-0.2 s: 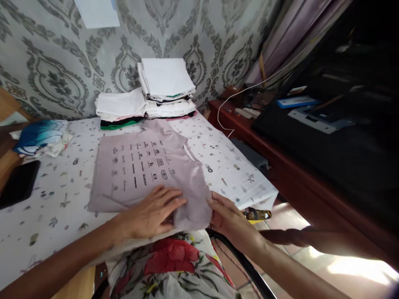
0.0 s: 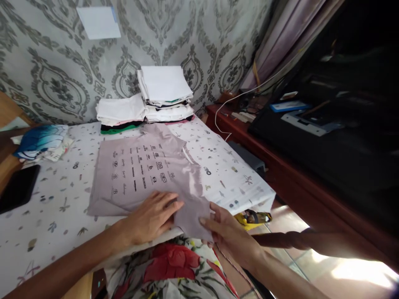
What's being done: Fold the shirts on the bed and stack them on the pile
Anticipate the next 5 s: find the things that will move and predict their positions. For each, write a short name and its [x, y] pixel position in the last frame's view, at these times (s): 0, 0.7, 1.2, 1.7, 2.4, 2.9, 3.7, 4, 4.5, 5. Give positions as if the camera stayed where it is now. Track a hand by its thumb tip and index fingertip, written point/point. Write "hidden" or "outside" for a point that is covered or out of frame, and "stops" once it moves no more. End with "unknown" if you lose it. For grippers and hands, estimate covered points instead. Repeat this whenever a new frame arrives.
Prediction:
left hand: [171, 217]/[183, 204] [168, 136]/[172, 134] [171, 126]/[174, 126] [164, 146]/[166, 139] [115, 138]/[116, 136] [133, 132]/[133, 130] [105, 140]/[105, 140] [105, 145]/[102, 146] [105, 164]/[105, 165] [102, 161]/[101, 162]
right hand: [199, 216]/[195, 210] [176, 178]/[171, 178] [177, 178]/[171, 172] [174, 153]/[171, 147] [166, 125]/[169, 126] [157, 125]/[162, 127] [159, 125]/[162, 124] [165, 119]/[171, 119] [176, 156]/[176, 153] [177, 150]/[178, 152]

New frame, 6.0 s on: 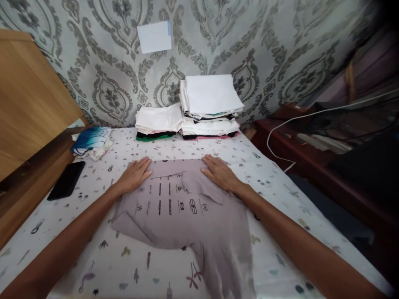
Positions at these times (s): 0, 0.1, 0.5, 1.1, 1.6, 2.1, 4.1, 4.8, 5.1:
mauve printed T-shirt: [180, 202] [180, 202] [184, 203] [186, 204] [187, 204] [185, 204] [179, 209] [178, 205] [175, 191]
left hand: [149, 168]/[150, 159] [147, 171]/[146, 160] [176, 187]/[184, 182] [185, 187]/[188, 188] [183, 180]/[184, 187] [181, 183]/[188, 189] [130, 241]/[119, 237] [126, 214]/[121, 210] [130, 195]/[126, 191]
right hand: [202, 169]/[200, 159] [204, 169]/[202, 159] [217, 161]/[211, 160] [221, 157]/[214, 160] [220, 158]/[214, 161] [234, 149]/[225, 151] outside/[240, 259] [234, 208]/[227, 208] [221, 171]/[222, 175]

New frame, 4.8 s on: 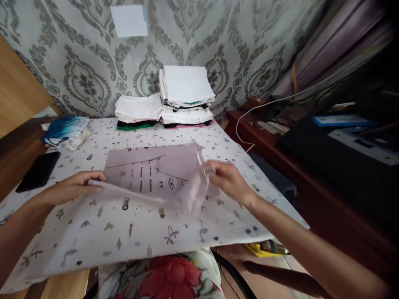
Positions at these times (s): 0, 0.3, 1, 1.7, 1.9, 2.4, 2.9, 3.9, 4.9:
mauve printed T-shirt: [156, 177] [155, 169] [158, 168] [156, 168] [156, 167] [158, 166] [159, 169] stops
left hand: [107, 190]/[103, 189] [111, 175]/[108, 174] [110, 183]/[105, 171] [106, 177]/[105, 172] [105, 174]/[105, 170] [124, 164]/[127, 162] [180, 153]/[178, 153] [173, 148]/[173, 150] [187, 179]/[196, 186]
right hand: [201, 172]/[196, 174] [195, 150]/[196, 154] [213, 174]/[210, 166] [207, 176]/[207, 166] [207, 176]/[208, 166] [208, 175]/[207, 168] [217, 176]/[214, 165] [219, 178]/[216, 165] [219, 181]/[218, 185]

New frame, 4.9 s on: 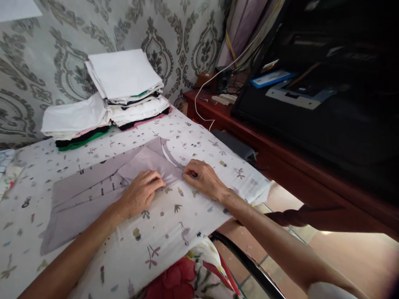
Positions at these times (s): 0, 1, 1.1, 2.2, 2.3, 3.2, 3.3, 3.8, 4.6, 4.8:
left hand: [153, 186]/[165, 189] [164, 184]/[180, 177] [163, 184]/[180, 177] [165, 185]/[183, 177] [164, 185]/[183, 177] [163, 185]/[182, 177] [162, 186]/[182, 177] [163, 185]/[184, 177] [152, 181]/[161, 175] [143, 184]/[143, 170]
right hand: [186, 174]/[186, 178] [189, 171]/[189, 173] [192, 174]/[191, 177] [197, 176]/[187, 166] [199, 180]/[186, 166] [198, 182]/[185, 172] [199, 179]/[186, 172] [177, 139]/[164, 135] [152, 156]/[136, 152] [139, 166]/[132, 161]

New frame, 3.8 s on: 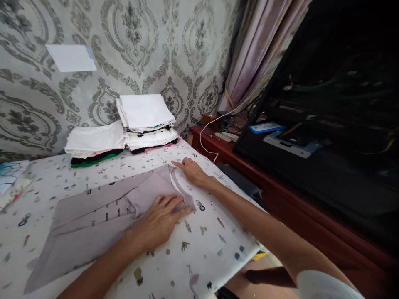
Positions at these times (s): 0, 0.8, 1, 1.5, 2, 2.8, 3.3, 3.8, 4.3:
mauve printed T-shirt: [122, 216] [118, 211] [120, 209] [124, 210] [121, 212] [118, 210] [119, 214] [126, 207] [127, 210]
left hand: [170, 216]/[191, 209] [160, 210]/[168, 204] [149, 211]/[150, 196] [104, 230]/[109, 213] [66, 243]/[57, 243] [45, 246]/[49, 239] [36, 244]/[43, 239] [50, 242]/[59, 243] [91, 219]/[98, 208]
right hand: [184, 167]/[171, 162] [162, 183]/[147, 177] [148, 191]/[140, 185] [146, 196]/[141, 187] [117, 222]/[117, 217] [111, 215]/[105, 213] [89, 233]/[81, 229] [73, 217]/[70, 218] [67, 203]/[68, 207]

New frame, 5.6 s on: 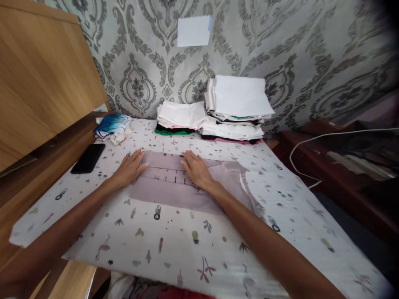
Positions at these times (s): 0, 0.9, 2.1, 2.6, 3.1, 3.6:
mauve printed T-shirt: [190, 184] [192, 182] [209, 185] stops
left hand: [147, 164]/[145, 153] [150, 153]/[147, 151] [185, 151]/[184, 153] [185, 161]/[189, 153] [185, 151]/[183, 154] [174, 152]/[172, 150]
right hand: [182, 162]/[181, 154] [141, 193]/[136, 188] [191, 197]/[189, 185] [170, 207]/[171, 207] [173, 204]/[171, 208] [164, 206]/[167, 199]

